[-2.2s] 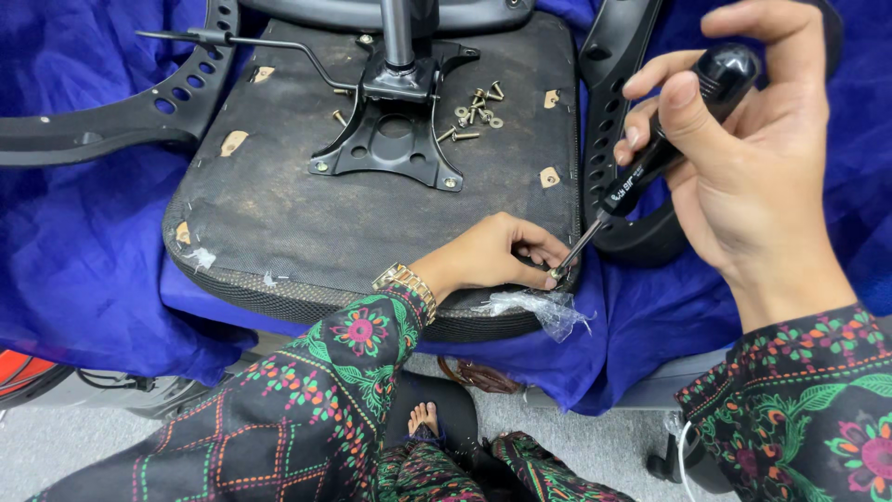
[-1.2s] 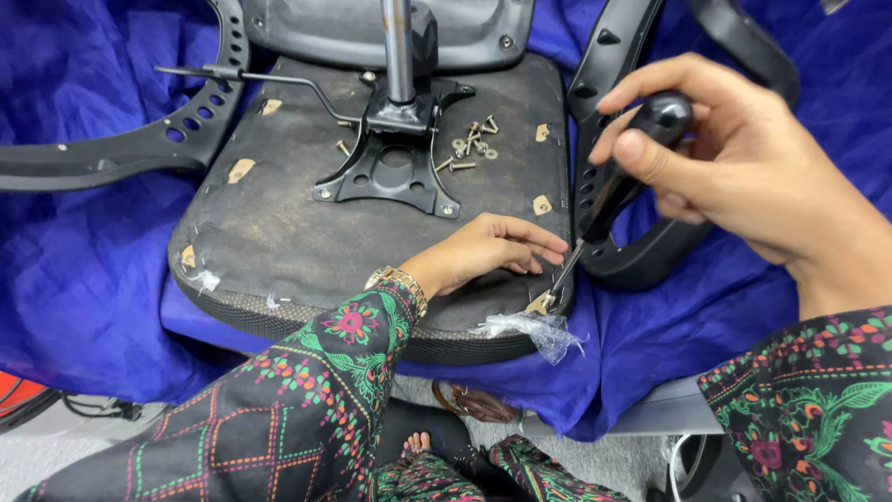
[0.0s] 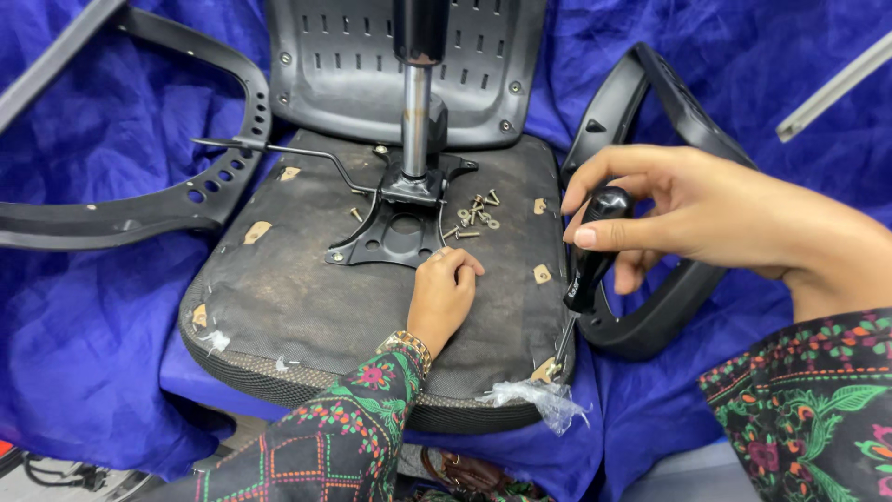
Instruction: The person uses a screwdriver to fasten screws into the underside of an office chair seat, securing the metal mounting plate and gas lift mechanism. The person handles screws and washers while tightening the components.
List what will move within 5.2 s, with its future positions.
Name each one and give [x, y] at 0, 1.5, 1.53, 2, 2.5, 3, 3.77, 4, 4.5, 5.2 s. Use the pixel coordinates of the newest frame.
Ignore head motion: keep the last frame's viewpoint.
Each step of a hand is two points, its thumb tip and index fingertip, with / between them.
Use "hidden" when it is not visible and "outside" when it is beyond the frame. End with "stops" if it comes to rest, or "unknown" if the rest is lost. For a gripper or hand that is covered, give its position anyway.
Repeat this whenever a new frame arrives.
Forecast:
small metal screw: [555, 365] [575, 352] [575, 352] [576, 351] [572, 351] [565, 353] stops
left hand: [466, 265]/[476, 269] [603, 252]/[599, 236] [603, 253]/[597, 240] [573, 263]/[583, 247] [495, 255]/[502, 252] [478, 247]/[485, 252] [482, 250]/[489, 260] stops
right hand: [587, 240]/[581, 219] [586, 202]/[580, 175] [586, 203]/[582, 175] [615, 226]/[605, 196] [602, 217]/[594, 195] [570, 181]/[583, 169] [592, 183]/[577, 179] [573, 203]/[593, 180] [589, 195]/[613, 185] [599, 188]/[599, 186]

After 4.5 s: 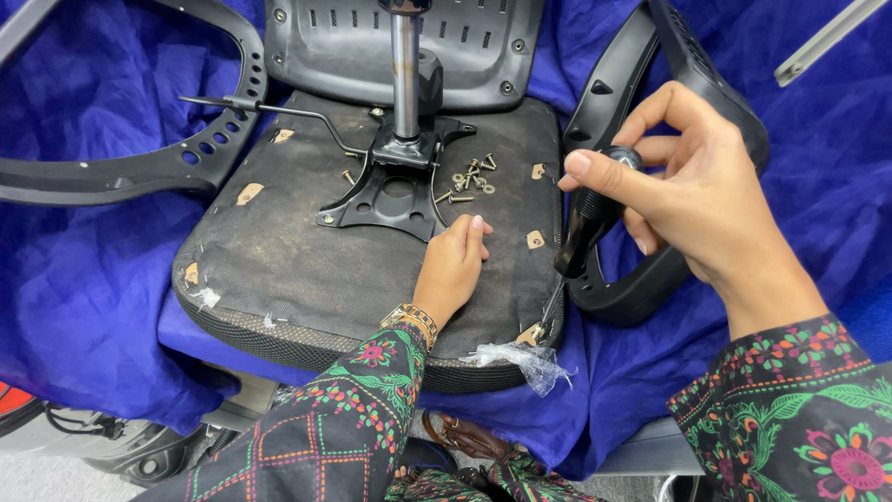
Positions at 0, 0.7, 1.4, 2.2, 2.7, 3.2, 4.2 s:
small metal screw: [538, 330] [542, 331] [538, 333] [538, 332] [537, 329] [541, 325] [513, 316]
left hand: [479, 221]/[485, 234] [480, 221]/[485, 234] [481, 221]/[487, 236] [482, 222]/[487, 237] [481, 222]/[487, 237] [478, 219]/[484, 236] [503, 250]/[485, 256]
right hand: [583, 156]/[612, 147] [593, 148]/[596, 147] [601, 146]/[596, 140] [604, 142]/[588, 139] [631, 133]/[601, 141] [633, 148]/[629, 136] [624, 153]/[623, 163]

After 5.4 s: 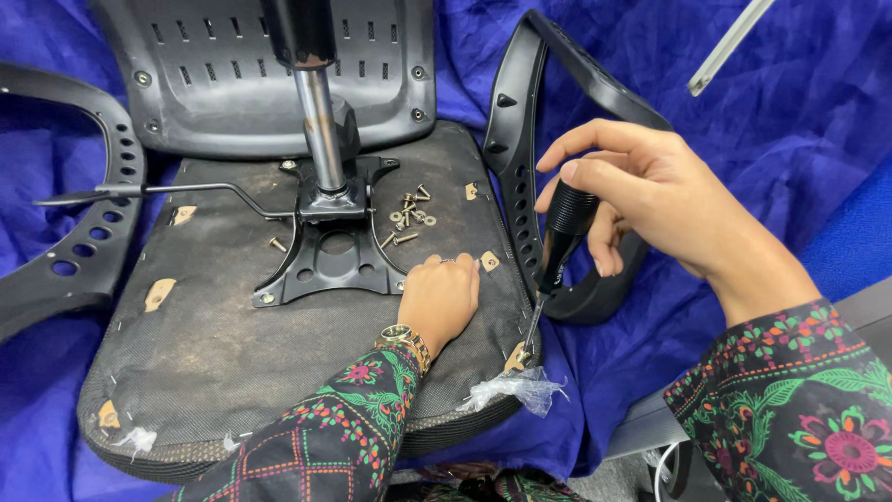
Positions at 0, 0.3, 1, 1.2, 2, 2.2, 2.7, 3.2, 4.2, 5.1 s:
black-handled screwdriver: [560, 245] [558, 239] [557, 242] [554, 240] [565, 241] [568, 239] [577, 247] [579, 243] [555, 245] [577, 246]
small metal screw: [524, 351] [537, 353] [548, 356] [546, 355] [550, 358] [550, 358] [553, 357] [553, 350] [548, 356] [561, 352]
right hand: [574, 169]/[552, 175] [564, 159]/[543, 181] [569, 168]/[541, 168] [562, 171]/[541, 162] [569, 175]/[541, 164] [584, 168]/[550, 168] [598, 175]/[566, 177] [593, 163]/[571, 169] [549, 174]/[539, 168] [590, 165]/[560, 168]

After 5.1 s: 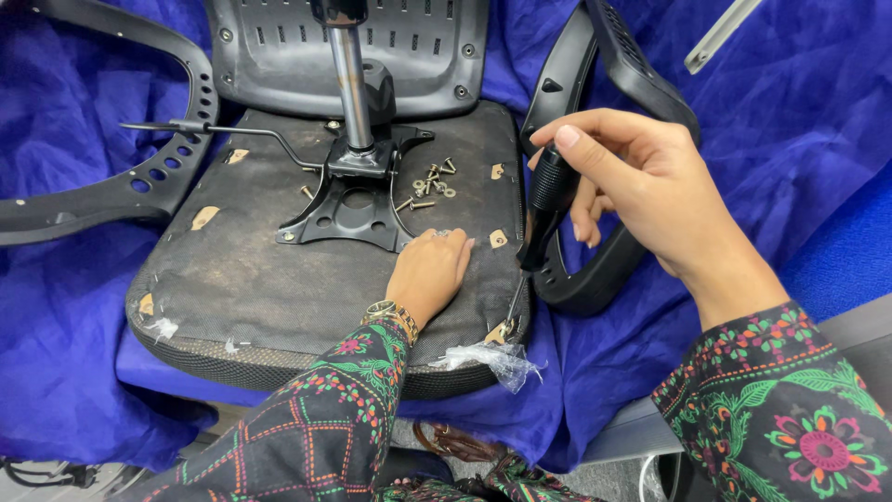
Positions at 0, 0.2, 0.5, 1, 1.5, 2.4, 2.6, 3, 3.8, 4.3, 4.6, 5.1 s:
black-handled screwdriver: [542, 223] [537, 223] [535, 221] [531, 220] [528, 215] [533, 217] [534, 215] [538, 218] [524, 217] [529, 218] [535, 221] [538, 221]
right hand: [560, 138]/[537, 142] [552, 145]/[540, 147] [534, 143]/[533, 144] [534, 134]/[530, 147] [542, 139]/[525, 147] [545, 144]/[532, 139] [561, 130]/[539, 137] [553, 134]/[543, 137] [548, 145]/[526, 132] [551, 144]/[529, 132] [554, 147]/[547, 141] [561, 159]/[557, 136]

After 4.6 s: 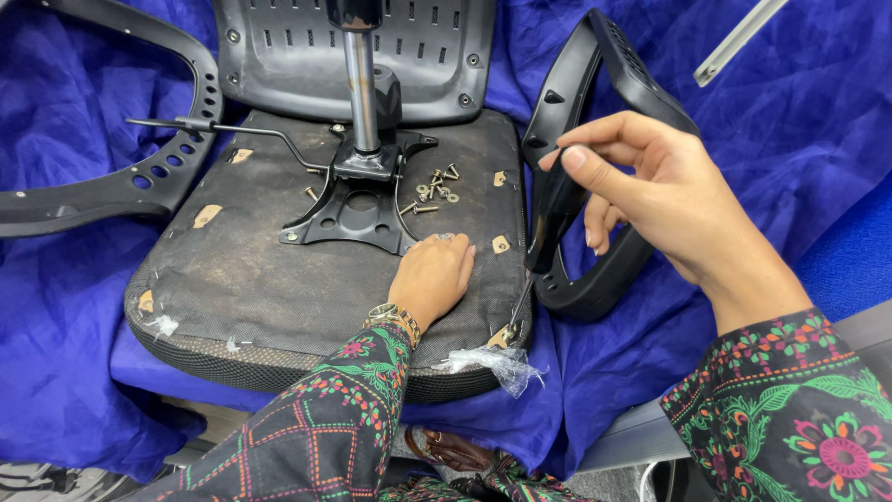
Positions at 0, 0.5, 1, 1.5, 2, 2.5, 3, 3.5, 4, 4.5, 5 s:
right hand: [572, 154]/[563, 148] [578, 166]/[573, 144] [588, 159]/[582, 154] [567, 164]/[549, 143] [554, 186]/[581, 169] [555, 172]/[545, 157] [564, 155]/[539, 147] [563, 147]/[529, 144] [552, 158]/[536, 164] [550, 160]/[532, 151] [541, 170]/[556, 155]

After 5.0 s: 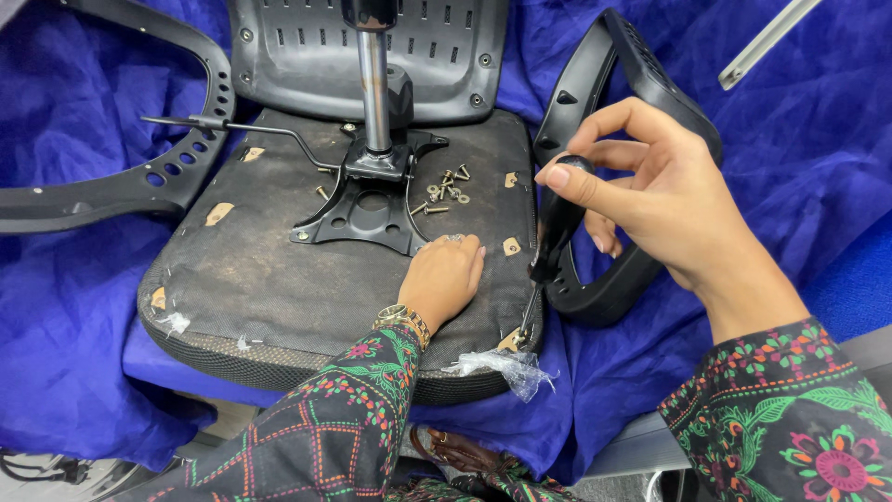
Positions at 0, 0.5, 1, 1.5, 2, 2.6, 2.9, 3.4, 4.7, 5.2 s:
right hand: [557, 173]/[572, 157] [582, 161]/[575, 162] [610, 164]/[577, 166] [604, 157]/[569, 155] [595, 163]/[565, 155] [599, 149]/[560, 157] [573, 165]/[561, 162] [563, 155]/[544, 154] [544, 173]/[567, 162] [562, 170]/[558, 161]

